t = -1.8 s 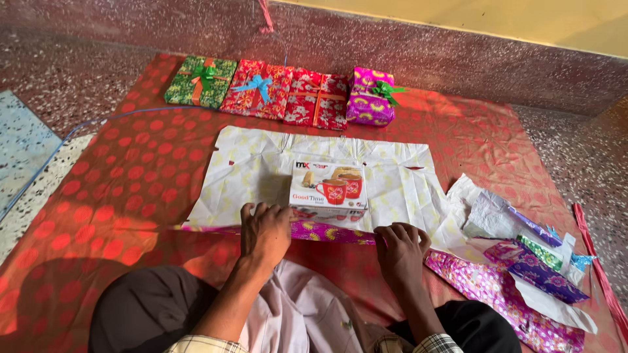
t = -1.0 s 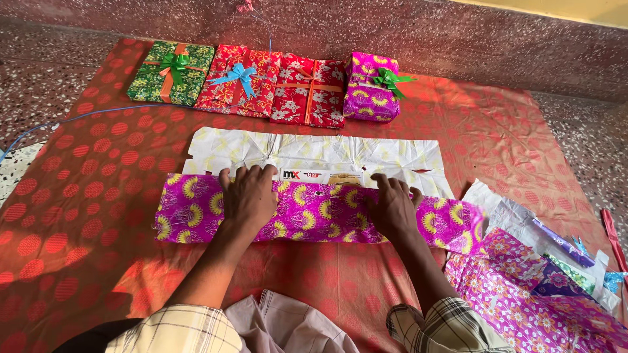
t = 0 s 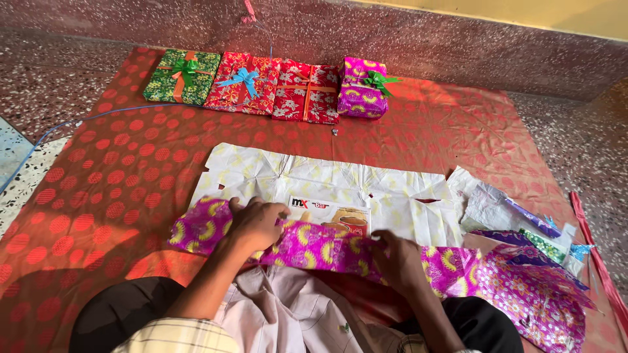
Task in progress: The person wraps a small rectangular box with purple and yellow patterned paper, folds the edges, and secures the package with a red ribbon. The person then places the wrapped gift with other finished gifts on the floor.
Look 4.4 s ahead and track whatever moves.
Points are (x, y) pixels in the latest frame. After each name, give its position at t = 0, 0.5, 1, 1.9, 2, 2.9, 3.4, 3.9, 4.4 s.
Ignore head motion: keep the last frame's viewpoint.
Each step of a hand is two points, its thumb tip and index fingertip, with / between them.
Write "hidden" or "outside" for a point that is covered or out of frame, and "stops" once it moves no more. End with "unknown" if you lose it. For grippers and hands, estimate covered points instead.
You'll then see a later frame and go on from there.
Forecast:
white mug box with red cups pictured: (329, 215) (332, 234) (330, 232) (327, 228) (326, 225) (324, 186) (326, 171) stops
purple and yellow wrapping paper sheet: (324, 235) (327, 268) (321, 269) (321, 269) (321, 269) (321, 269) (316, 248) (329, 258) (328, 257)
left hand: (276, 229)/(285, 214) (289, 267)/(282, 224) (294, 259)/(282, 249) (291, 272)/(275, 248) (293, 267)/(275, 246) (300, 219)/(279, 201) (283, 243)/(272, 230) (277, 266)/(282, 259) (311, 292)/(305, 249)
right hand: (373, 246)/(375, 233) (366, 273)/(374, 256) (367, 275)/(374, 253) (353, 270)/(371, 243) (353, 264)/(365, 244) (348, 225)/(360, 208) (379, 268)/(392, 272) (411, 277)/(428, 284) (357, 281)/(371, 246)

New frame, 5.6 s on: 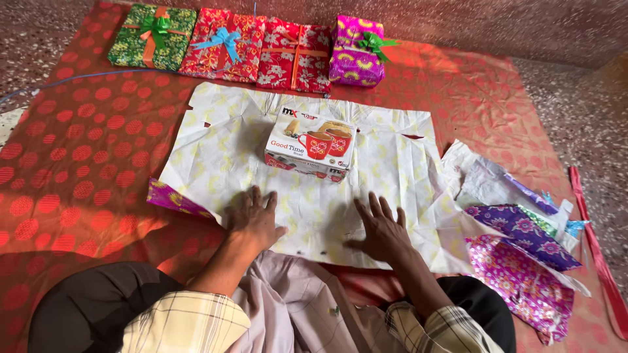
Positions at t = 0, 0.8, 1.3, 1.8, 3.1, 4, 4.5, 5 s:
purple and yellow wrapping paper sheet: (309, 191) (311, 192) (317, 192) (312, 192) (306, 194) (301, 191) (294, 190) (293, 190)
left hand: (285, 230)/(272, 192) (305, 275)/(299, 228) (316, 280)/(316, 231) (314, 288)/(318, 230) (371, 233)/(368, 220) (372, 196)/(377, 200) (382, 200)/(381, 199) (363, 217)/(359, 209)
right hand: (346, 248)/(359, 199) (431, 227)/(450, 226) (437, 221)/(447, 216) (435, 219)/(442, 210) (436, 222)/(444, 210) (392, 245)/(404, 231) (407, 240)/(424, 235) (399, 244)/(408, 233)

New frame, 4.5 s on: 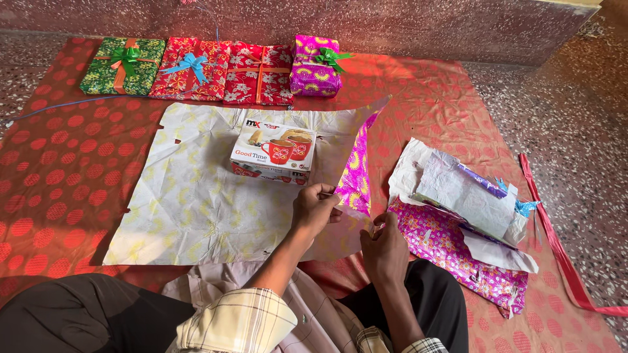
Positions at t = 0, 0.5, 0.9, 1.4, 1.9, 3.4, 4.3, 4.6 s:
left hand: (338, 195)/(338, 195) (324, 213)/(321, 206) (328, 223)/(313, 209) (325, 226)/(313, 216) (333, 231)/(328, 238) (354, 239)/(361, 248) (367, 257)/(372, 256) (368, 263)/(372, 258)
right hand: (363, 231)/(378, 225) (355, 234)/(362, 223) (364, 242)/(367, 238) (365, 257)/(368, 251) (362, 258)/(372, 252) (385, 226)/(383, 218) (376, 261)/(374, 260) (375, 258)/(382, 247)

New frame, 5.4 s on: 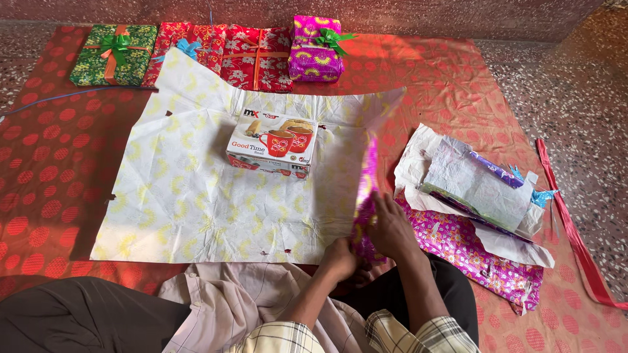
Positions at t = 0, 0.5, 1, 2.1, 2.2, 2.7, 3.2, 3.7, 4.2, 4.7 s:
purple and yellow wrapping paper sheet: (250, 186) (248, 184) (242, 182) (291, 163) (285, 159) (286, 161) (303, 183) (312, 176) (319, 168) (318, 169)
left hand: (363, 255)/(365, 255) (347, 197)/(347, 183) (345, 202)/(349, 180) (359, 127)/(360, 111) (359, 126)/(360, 111) (348, 110)/(321, 95) (354, 133)/(358, 132) (368, 144)/(369, 123) (368, 143)/(368, 124) (370, 136)/(366, 119)
right hand: (367, 227)/(377, 193) (348, 234)/(357, 200) (352, 223)/(360, 190) (337, 211)/(350, 186) (336, 211)/(349, 186) (347, 179)/(354, 174) (395, 145)/(385, 146) (391, 140)/(380, 143) (395, 130)/(383, 126) (418, 120)/(395, 128)

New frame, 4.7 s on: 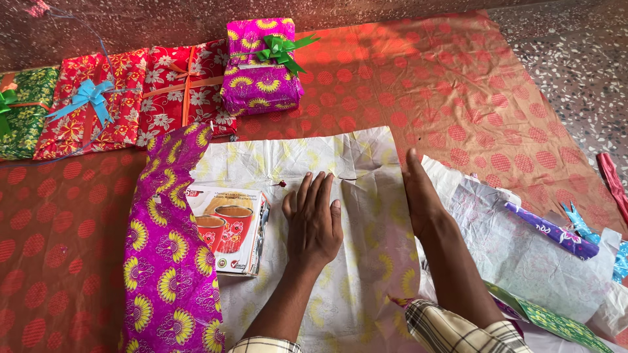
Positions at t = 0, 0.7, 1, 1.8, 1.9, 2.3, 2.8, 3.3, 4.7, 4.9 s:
purple and yellow wrapping paper sheet: (272, 258) (273, 257) (271, 257) (272, 258) (272, 259) (260, 266) (254, 278) (242, 295) (226, 292) (221, 288)
left hand: (336, 203)/(328, 176) (336, 208)/(331, 177) (347, 211)/(336, 185) (342, 208)/(333, 180) (339, 206)/(332, 180) (314, 193)/(316, 186) (316, 205)/(313, 201) (311, 196)/(308, 198) (312, 168)/(316, 133) (317, 171)/(316, 157)
right hand: (408, 157)/(378, 166) (379, 188)/(378, 170) (383, 186)/(384, 173) (385, 210)/(375, 206) (381, 215)/(374, 211) (326, 219)/(343, 211) (325, 226)/(327, 208) (360, 247)/(376, 247) (318, 288)/(321, 284) (317, 288)/(324, 286)

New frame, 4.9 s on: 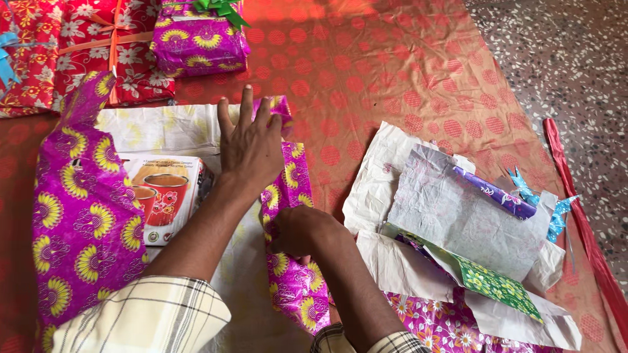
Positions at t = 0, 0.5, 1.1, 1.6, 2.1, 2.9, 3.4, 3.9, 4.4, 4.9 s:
purple and yellow wrapping paper sheet: (172, 250) (225, 226) (230, 220) (218, 219) (216, 219) (219, 221) (222, 220) (225, 227) (237, 226) (239, 228)
left hand: (274, 133)/(274, 119) (273, 108)/(265, 105) (294, 108)/(289, 109) (293, 113)/(288, 108) (294, 119)/(288, 113) (288, 110)/(294, 78) (291, 92)/(299, 81) (287, 143)/(292, 137) (293, 143)/(295, 125) (300, 143)/(299, 117)
right hand: (274, 250)/(282, 247) (274, 248)/(283, 244) (291, 210)/(279, 154) (291, 206)/(281, 166) (287, 203)/(283, 159) (295, 196)/(287, 153) (297, 199)/(289, 155) (297, 194)/(290, 153) (298, 189)/(295, 157) (298, 203)/(295, 164)

